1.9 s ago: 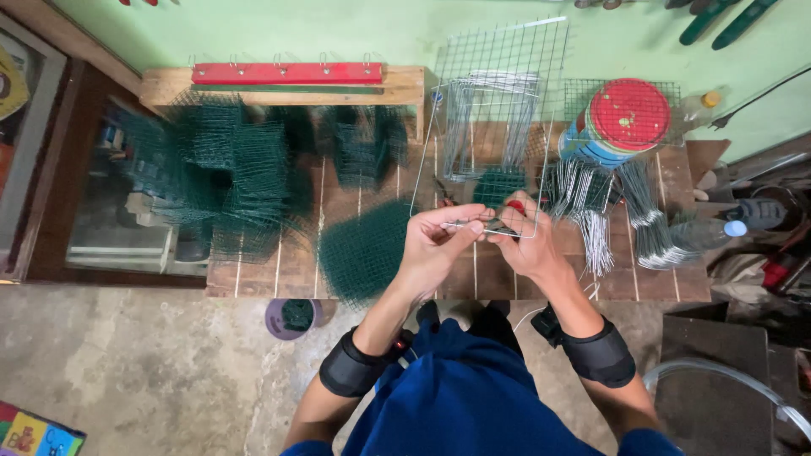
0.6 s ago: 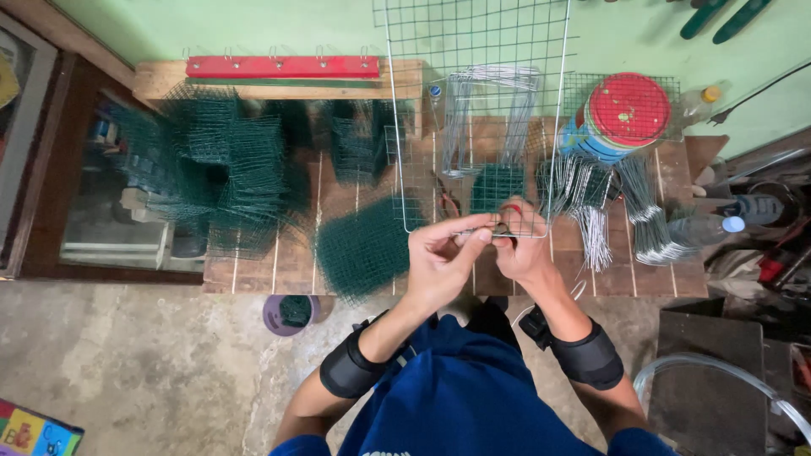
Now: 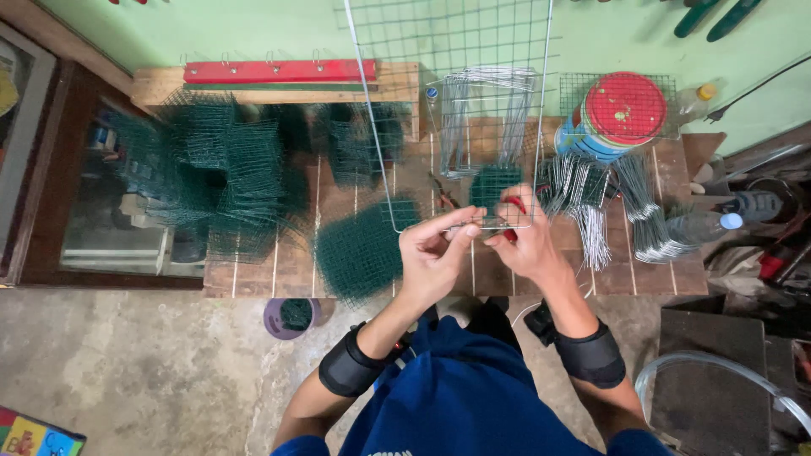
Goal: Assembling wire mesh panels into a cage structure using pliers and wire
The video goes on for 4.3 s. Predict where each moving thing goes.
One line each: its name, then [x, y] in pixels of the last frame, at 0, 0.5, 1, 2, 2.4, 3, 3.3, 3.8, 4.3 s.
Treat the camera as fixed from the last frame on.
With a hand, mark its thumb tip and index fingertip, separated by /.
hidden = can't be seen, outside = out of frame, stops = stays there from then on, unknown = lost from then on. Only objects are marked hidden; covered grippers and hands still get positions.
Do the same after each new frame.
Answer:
green wire mesh panel with silver frame: [459, 101] [425, 103] [416, 103] [420, 104] [416, 100] [425, 95] [436, 94] [469, 103] [457, 106]
red-handled pliers: [508, 219] [488, 226] [482, 226] [482, 223] [487, 221] [494, 219] [498, 218] [515, 221] [516, 219]
left hand: [473, 231]/[473, 209] [463, 226]/[461, 211] [456, 224]/[454, 211] [460, 224]/[459, 203] [464, 225]/[463, 205] [457, 213]/[456, 193] [458, 212]/[459, 188] [454, 225]/[444, 190] [444, 215]/[444, 192]
right hand: [483, 236]/[497, 209] [471, 230]/[479, 220] [465, 232]/[469, 217] [469, 225]/[464, 217] [473, 224]/[464, 213] [472, 219]/[466, 214] [492, 218]/[490, 218] [525, 195]/[515, 202] [539, 207]/[518, 199]

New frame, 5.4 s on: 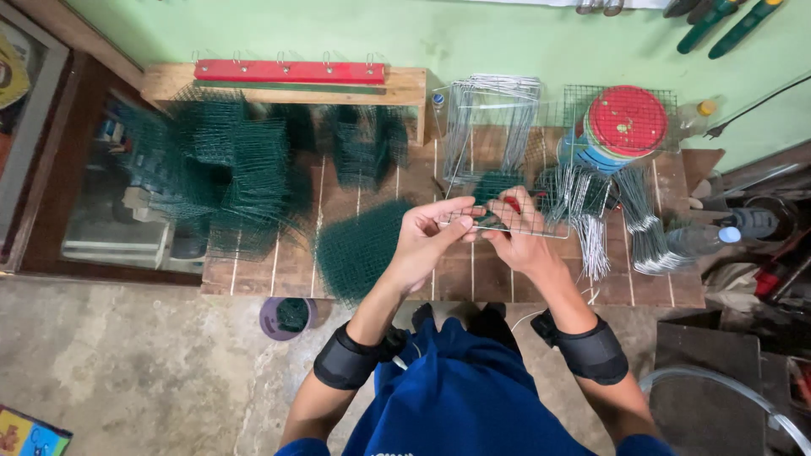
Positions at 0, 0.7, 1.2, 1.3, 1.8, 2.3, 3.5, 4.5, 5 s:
green wire mesh panel with silver frame: [506, 171] [508, 174] [516, 164] [516, 167] [511, 138] [496, 97] [492, 101] [504, 97] [518, 98]
left hand: [466, 220]/[474, 200] [472, 229]/[479, 203] [473, 229]/[480, 202] [474, 228]/[479, 201] [475, 227]/[477, 197] [476, 222]/[476, 200] [475, 229]/[471, 205] [486, 234]/[488, 214] [478, 225]/[482, 212]
right hand: [479, 231]/[490, 202] [480, 245]/[492, 219] [479, 249]/[491, 217] [478, 247]/[492, 217] [480, 228]/[485, 212] [483, 223]/[487, 212] [484, 228]/[491, 213] [492, 232]/[491, 216] [487, 225]/[480, 227]

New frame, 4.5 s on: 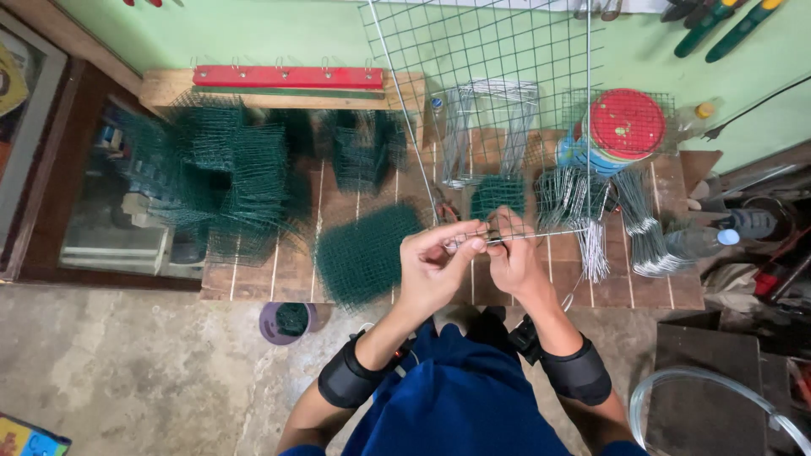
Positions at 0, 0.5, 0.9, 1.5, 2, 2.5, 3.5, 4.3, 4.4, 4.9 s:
green wire mesh panel with silver frame: [494, 108] [508, 109] [489, 101] [469, 111] [483, 126] [459, 121] [591, 120] [555, 84] [567, 99] [536, 122]
red-handled pliers: [494, 236] hidden hidden hidden hidden [528, 255] [539, 259] stops
left hand: [478, 244]/[479, 224] [470, 235]/[473, 223] [461, 227]/[464, 213] [438, 227]/[436, 199] [433, 230]/[420, 225] [419, 224]/[400, 228] [499, 222]/[478, 210] [549, 213]/[531, 191] [548, 209]/[535, 179] [549, 202]/[537, 161]
right hand: [485, 241]/[485, 224] [480, 234]/[474, 235] [473, 231]/[464, 241] [525, 224]/[516, 212] [525, 221]/[517, 212] [519, 260]/[521, 246] [552, 224]/[566, 201] [583, 202]/[596, 172] [599, 198]/[609, 170] [613, 201]/[657, 143]

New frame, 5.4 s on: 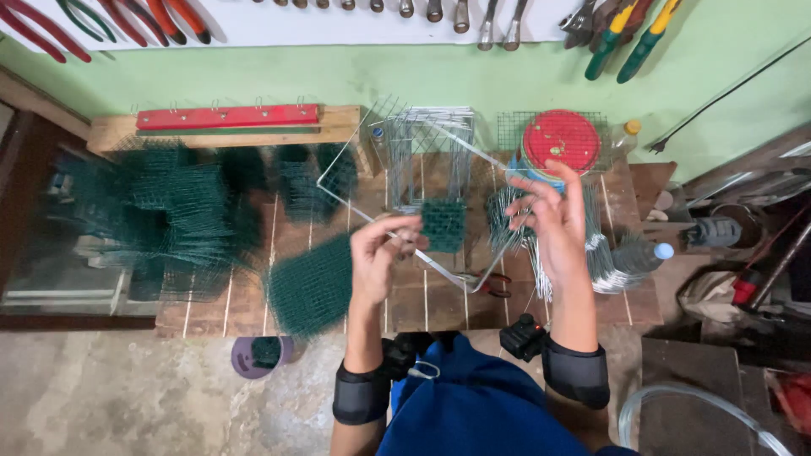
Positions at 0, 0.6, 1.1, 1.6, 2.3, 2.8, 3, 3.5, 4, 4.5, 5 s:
green wire mesh panel with silver frame: [431, 193] [424, 215] [456, 192] [488, 147] [494, 142] [493, 140] [494, 138] [492, 149] [492, 154] [483, 159] [492, 144]
left hand: [400, 238]/[414, 219] [377, 238]/[357, 179] [377, 214]/[356, 179] [415, 217]/[414, 193] [415, 221]/[407, 192] [400, 212]/[375, 194] [398, 206]/[388, 192] [398, 205]/[388, 202] [390, 206]/[391, 199] [395, 209]/[387, 209] [398, 213]/[397, 196]
right hand: [535, 203]/[545, 167] [490, 223]/[486, 182] [519, 191]/[524, 184] [538, 194]/[547, 193] [540, 195]/[549, 189] [532, 201]/[548, 178] [528, 203]/[545, 180] [518, 207]/[541, 181] [516, 209]/[535, 190] [513, 210]/[532, 195] [525, 202]/[547, 173]

